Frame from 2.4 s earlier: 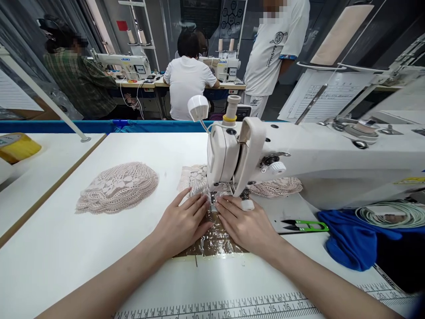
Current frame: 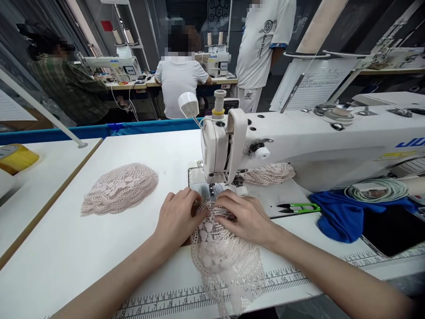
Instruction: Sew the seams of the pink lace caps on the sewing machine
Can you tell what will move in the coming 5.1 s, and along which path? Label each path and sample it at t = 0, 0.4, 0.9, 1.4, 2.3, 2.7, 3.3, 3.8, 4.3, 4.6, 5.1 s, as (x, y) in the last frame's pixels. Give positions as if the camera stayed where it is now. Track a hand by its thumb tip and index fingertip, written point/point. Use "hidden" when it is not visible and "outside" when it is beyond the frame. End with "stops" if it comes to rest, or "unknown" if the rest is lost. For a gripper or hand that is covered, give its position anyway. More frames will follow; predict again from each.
pink lace cap: (224, 253) (225, 246) (227, 244) (229, 246) (230, 251) (230, 250) (230, 252) (231, 250) (232, 256) (237, 263) (239, 251)
left hand: (205, 209)/(199, 205) (205, 212)/(206, 215) (220, 218)/(207, 216) (209, 214)/(206, 219) (206, 216)/(211, 218) (205, 214)/(211, 218) (206, 213)/(209, 217) (206, 213)/(210, 216) (212, 219)/(213, 224) (224, 241)/(219, 246) (216, 221)/(223, 214)
right hand: (217, 216)/(214, 206) (222, 213)/(211, 199) (219, 211)/(217, 216) (221, 213)/(219, 217) (223, 216)/(214, 210) (226, 217)/(220, 219) (228, 217)/(221, 221) (227, 218)/(222, 218) (229, 231)/(228, 230) (227, 230)/(232, 235) (218, 201)/(217, 202)

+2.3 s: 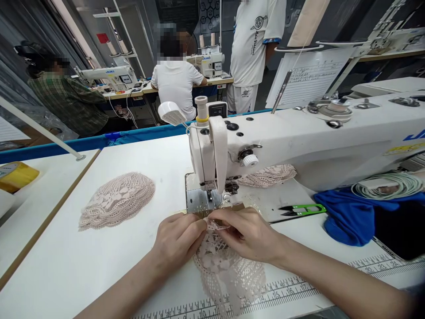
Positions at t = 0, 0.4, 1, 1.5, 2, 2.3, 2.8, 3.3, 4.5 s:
pink lace cap: (227, 264) (227, 263) (228, 265) (228, 264) (230, 270) (236, 277) (239, 261) (237, 252) (236, 243)
left hand: (202, 225)/(207, 228) (201, 223)/(206, 228) (202, 222)/(205, 227) (202, 223)/(206, 226) (209, 228)/(210, 234) (222, 251)/(217, 257) (213, 229)/(221, 221) (210, 223)/(220, 215) (213, 223)/(217, 209)
right hand: (220, 225)/(209, 219) (223, 226)/(216, 228) (224, 226)/(216, 231) (223, 227)/(217, 228) (225, 242)/(224, 241) (224, 240)/(230, 245) (216, 206)/(215, 208) (221, 206)/(213, 201) (226, 209)/(218, 204)

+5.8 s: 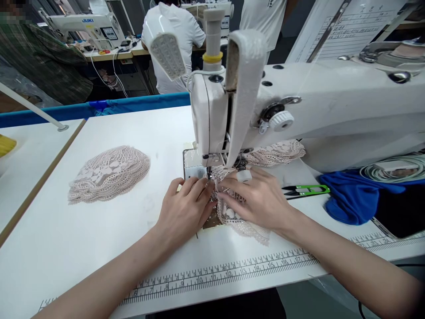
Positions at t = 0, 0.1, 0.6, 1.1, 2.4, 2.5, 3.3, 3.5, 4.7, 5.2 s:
pink lace cap: (234, 211) (232, 203) (222, 185) (220, 180) (217, 175) (217, 172) (217, 169) (217, 166) (222, 203) (201, 191)
left hand: (212, 197)/(216, 183) (210, 198)/(217, 186) (207, 183)/(210, 190) (209, 200)/(217, 194) (217, 205)/(217, 186) (217, 207)/(217, 192) (215, 201)/(214, 186) (213, 200)/(214, 184) (206, 193)/(197, 196) (187, 181)/(193, 169)
right hand: (222, 192)/(221, 184) (222, 204)/(222, 193) (215, 199)/(219, 182) (226, 194)/(221, 195) (226, 188)/(214, 183) (224, 192)/(213, 187) (222, 190)/(213, 184) (222, 188)/(213, 181) (226, 180)/(233, 185) (218, 200)/(222, 187)

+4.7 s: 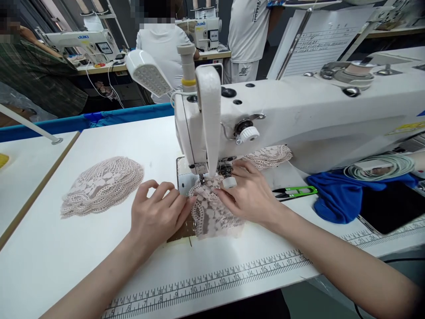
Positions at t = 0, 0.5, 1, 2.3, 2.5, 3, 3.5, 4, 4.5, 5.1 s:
pink lace cap: (214, 209) (193, 199) (180, 180) (177, 183) (176, 184) (183, 188) (181, 187) (180, 186) (178, 187) (173, 183)
left hand: (198, 200)/(189, 204) (179, 190)/(185, 177) (205, 209)/(206, 196) (198, 213)/(202, 208) (196, 211)/(202, 209) (205, 196)/(204, 186) (200, 187)/(200, 186) (201, 211)/(209, 198) (200, 208)/(208, 197) (196, 203)/(205, 193)
right hand: (217, 187)/(224, 191) (209, 206)/(214, 193) (208, 206)/(212, 198) (220, 205)/(206, 201) (217, 204)/(203, 200) (209, 185)/(209, 185) (209, 185)/(209, 186) (217, 202)/(211, 207) (217, 200)/(211, 206) (214, 195)/(209, 198)

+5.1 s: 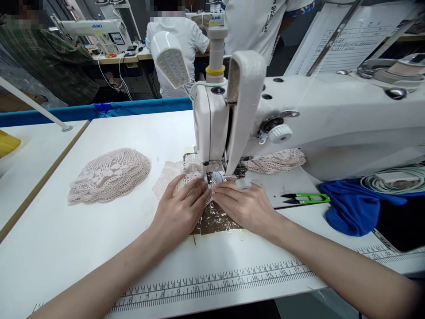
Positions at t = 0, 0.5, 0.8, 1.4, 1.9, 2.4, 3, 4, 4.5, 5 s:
pink lace cap: (181, 179) (183, 179) (183, 179) (183, 178) (181, 173) (180, 168) (178, 191) (114, 258) (91, 271) (109, 175)
left hand: (203, 201)/(213, 191) (201, 200)/(215, 191) (202, 206)/(213, 199) (203, 202)/(211, 194) (204, 197)/(210, 186) (205, 193)/(208, 181) (171, 177)/(172, 165) outside (58, 287)/(70, 276) (105, 148)/(111, 153)
right hand: (222, 195)/(216, 197) (223, 195)/(214, 195) (222, 197)/(214, 196) (221, 196)/(214, 193) (220, 192)/(213, 185) (220, 192)/(216, 186) (222, 190)/(218, 187) (149, 197)/(123, 215) (104, 244)/(69, 243) (125, 170)/(129, 150)

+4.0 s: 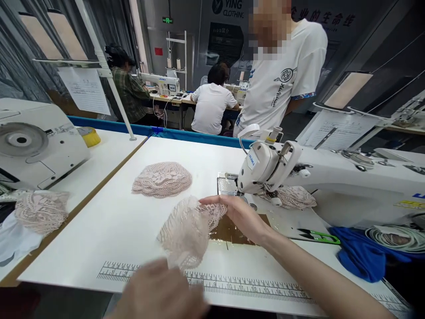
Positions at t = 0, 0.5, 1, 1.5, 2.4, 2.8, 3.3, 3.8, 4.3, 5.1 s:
pink lace cap: (189, 230) (182, 232) (164, 178) (167, 177) (163, 178) stops
pink lace cap: (296, 197) (296, 197) (296, 197) (296, 197) (276, 192) (281, 192) (261, 249) (232, 258) (235, 244) (238, 246)
left hand: (190, 286)/(195, 292) (164, 235)/(159, 235) (168, 158)/(167, 162) (171, 184)/(176, 165) (247, 221)/(259, 216) (248, 221)/(262, 214) (255, 225)/(256, 236) (248, 226)/(243, 233) (237, 214)/(233, 219) (243, 219)/(239, 224)
right hand: (222, 194)/(200, 202) (198, 213)/(182, 206) (183, 177)/(183, 163) (206, 211)/(194, 195) (288, 193)/(282, 188) (294, 190)/(286, 195) (276, 238)/(266, 241) (251, 232)/(242, 214) (254, 219)/(248, 217) (255, 223)/(248, 220)

